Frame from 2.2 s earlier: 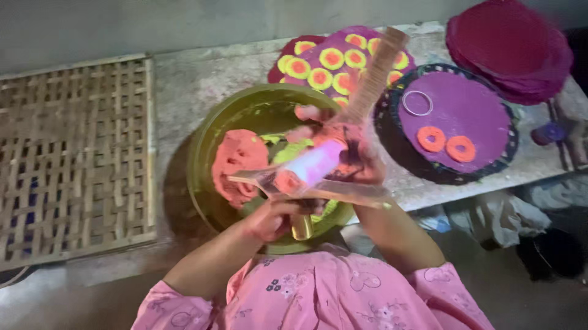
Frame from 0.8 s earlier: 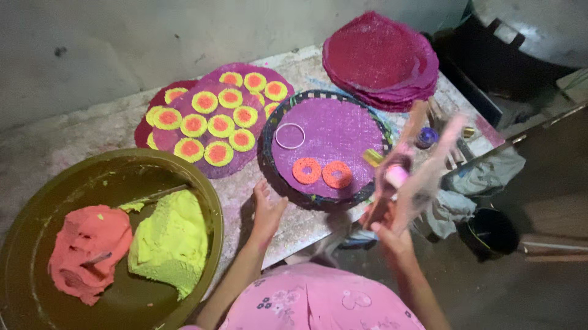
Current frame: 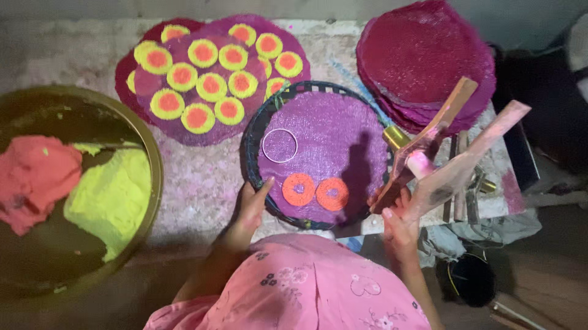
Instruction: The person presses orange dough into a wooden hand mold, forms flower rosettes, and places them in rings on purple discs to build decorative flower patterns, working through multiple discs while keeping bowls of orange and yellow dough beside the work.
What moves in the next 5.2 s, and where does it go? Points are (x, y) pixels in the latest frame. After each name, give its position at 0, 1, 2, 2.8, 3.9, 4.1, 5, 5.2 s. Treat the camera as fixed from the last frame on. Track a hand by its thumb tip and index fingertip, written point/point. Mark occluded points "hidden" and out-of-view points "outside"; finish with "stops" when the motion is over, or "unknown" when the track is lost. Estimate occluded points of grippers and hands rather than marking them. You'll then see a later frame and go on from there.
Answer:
wooden dough press with brass barrel: (424, 167) (410, 168) (320, 161) (307, 152) (381, 156) (394, 160) (299, 115) (282, 114)
thin white ring: (279, 146) (286, 168) hidden (285, 168) (286, 167) (285, 157) (280, 133) (280, 133)
left hand: (272, 174)/(270, 168) (295, 192)/(295, 182) (251, 121)/(259, 110) (247, 100)/(254, 105) (287, 195)/(291, 144) (286, 180)/(282, 130) (216, 63)/(238, 71) (201, 69)/(221, 77)
right hand: (384, 213)/(389, 182) (371, 213)/(380, 183) (354, 168)/(342, 199) (328, 162)/(331, 177) (416, 187)/(379, 166) (430, 191)/(368, 180) (327, 120)/(336, 157) (305, 119)/(318, 148)

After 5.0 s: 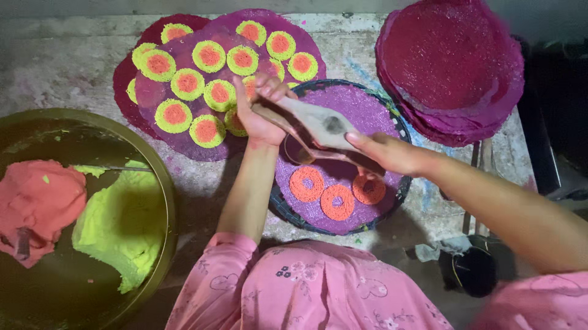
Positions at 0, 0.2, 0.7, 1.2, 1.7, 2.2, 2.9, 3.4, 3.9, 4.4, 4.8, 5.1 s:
wooden dough press with brass barrel: (323, 131) (305, 130) (313, 123) (324, 129) (406, 127) (466, 188) (362, 160) (350, 161) (341, 155) (402, 150) (450, 185) (472, 200)
thin white ring: (300, 148) (300, 148) (300, 148) (300, 148) (301, 145) (339, 161) (338, 172) (338, 172) (338, 172) (338, 172) (335, 166) (345, 156)
left hand: (232, 74)/(258, 84) (215, 81)/(239, 91) (230, 69)/(252, 82) (242, 81)/(267, 87) (313, 161)/(291, 119) (337, 181)/(339, 152) (305, 94)/(320, 108) (295, 102)/(300, 119) (291, 95)/(294, 112) (348, 130)/(343, 118) (346, 180)/(330, 142) (351, 175)/(341, 134)
right hand: (354, 136)/(360, 172) (331, 136)/(341, 163) (337, 132)/(340, 135) (348, 133)/(351, 145) (437, 155)/(393, 157) (486, 226)/(431, 206) (392, 163)/(395, 198) (375, 167)/(376, 179) (361, 162)/(364, 167) (437, 168)/(429, 182) (464, 216)/(425, 216) (483, 234)/(443, 225)

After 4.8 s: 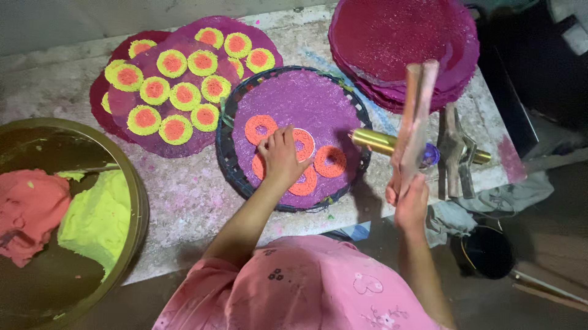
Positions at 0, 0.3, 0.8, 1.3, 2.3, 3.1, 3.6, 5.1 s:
wooden dough press with brass barrel: (409, 147) (435, 160) (377, 139) (225, 277) (152, 246) (204, 212) (59, 220) outside
thin white ring: (298, 145) (306, 135) (336, 111) stops
flat knife smeared with orange dough: (7, 238) (7, 238) (7, 238) (7, 238) (7, 238) (7, 238) (7, 238) (93, 230)
left hand: (313, 159)/(291, 123) (317, 153)/(298, 114) (334, 137)/(361, 108) (229, 272)/(240, 258) (117, 282)/(151, 255) (202, 254)/(198, 223) (63, 228)/(66, 211) outside
right hand: (425, 174)/(392, 182) (449, 190)/(414, 190) (403, 166)/(378, 200) (276, 270)/(272, 219) (220, 203)/(206, 204) (238, 300)/(218, 295) (135, 263)/(76, 250) (108, 241)/(89, 225)

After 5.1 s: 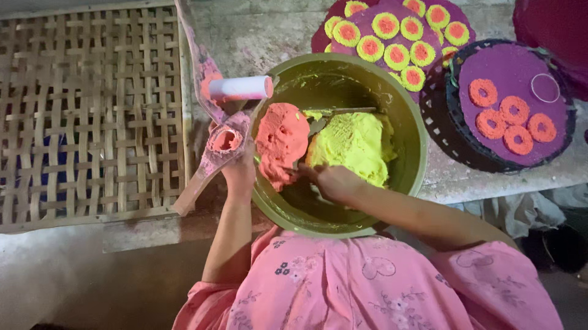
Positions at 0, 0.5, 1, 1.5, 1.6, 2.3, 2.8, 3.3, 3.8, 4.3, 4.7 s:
wooden dough press with brass barrel: (221, 124) (240, 124) (291, 150) (279, 139) (287, 139) (287, 140) (285, 136) (287, 132) (250, 103) (271, 95) (265, 98)
flat knife smeared with orange dough: (299, 171) (338, 176) (320, 157) (336, 148) (335, 150) (336, 157) (340, 158) (341, 160) (291, 145) (303, 145) (342, 145)
left hand: (249, 138)/(230, 121) (255, 118)/(234, 96) (303, 185)/(294, 135) (273, 125)/(289, 119) (296, 140)/(305, 129) (300, 148)/(305, 121) (297, 143)/(298, 109) (301, 144)/(293, 110) (263, 126)/(225, 79) (276, 114)/(249, 67) (252, 87)/(262, 86)
right hand: (318, 183)/(300, 167) (364, 182)/(344, 180) (338, 169)/(330, 163) (384, 153)/(361, 140) (362, 156)/(343, 139) (335, 171)/(328, 152) (336, 166)/(324, 142) (332, 165)/(323, 142) (315, 170)/(302, 147) (324, 160)/(314, 137) (364, 153)/(347, 140)

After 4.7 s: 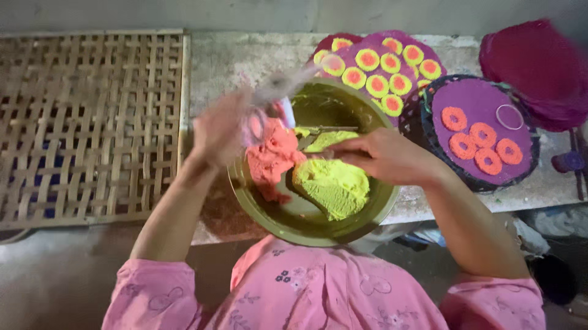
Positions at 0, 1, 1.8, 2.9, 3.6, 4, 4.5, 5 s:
wooden dough press with brass barrel: (257, 115) (222, 147) (479, 242) (573, 176) outside (586, 144) (584, 153) (538, 148)
thin white ring: (510, 116) (510, 116) (510, 116) (510, 116) (510, 116) (510, 116) (489, 158) (498, 153)
dark plastic basket topped with purple mat: (478, 131) (478, 131) (478, 131) (478, 131) (470, 124) (465, 123) (488, 124) (488, 124)
flat knife smeared with orange dough: (323, 155) hidden (291, 159) (291, 159) (291, 159) (291, 159) (291, 159) hidden
left hand: (245, 103)/(255, 104) (245, 158)/(234, 145) (456, 247)/(454, 227) (423, 179)/(396, 155) (400, 143)/(379, 136) (403, 108)/(400, 92) (469, 166)/(467, 160) (480, 148)/(473, 131)
right hand: (343, 163)/(329, 152) (297, 167)/(294, 169) (575, 286)/(587, 259) (548, 217)/(531, 192) (583, 176)/(570, 156) (569, 177)/(555, 159) (566, 184)/(554, 166) (558, 179)/(519, 173)

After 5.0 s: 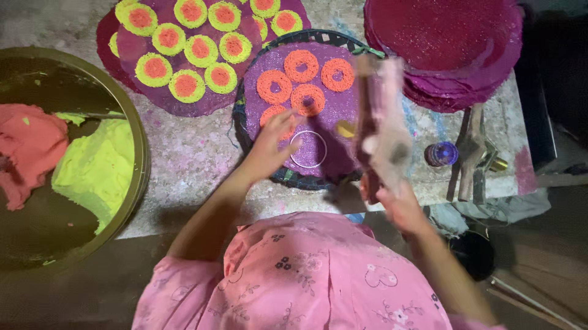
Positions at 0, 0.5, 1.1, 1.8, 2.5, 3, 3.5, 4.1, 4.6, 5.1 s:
wooden dough press with brass barrel: (379, 142) (335, 143) (328, 133) (336, 125) (452, 141) (463, 149) (357, 122) (351, 113) (340, 110) (424, 98)
thin white ring: (308, 149) (308, 149) (308, 149) (308, 149) (312, 146) (338, 128) stops
left hand: (302, 141)/(305, 116) (257, 83)/(272, 93) (256, 85)/(267, 94) (268, 77)/(275, 88) (315, 169)/(310, 118) (330, 142)/(324, 125) (301, 47)/(317, 60) (285, 53)/(303, 73) (268, 47)/(291, 68) (344, 135)/(333, 89)
right hand: (384, 186)/(362, 171) (374, 145)/(367, 181) (355, 143)/(368, 166) (366, 133)/(375, 144) (479, 187)/(437, 157) (483, 192)/(435, 162) (394, 129)/(381, 157) (380, 120)/(385, 145) (365, 119)/(369, 139) (451, 123)/(432, 144)

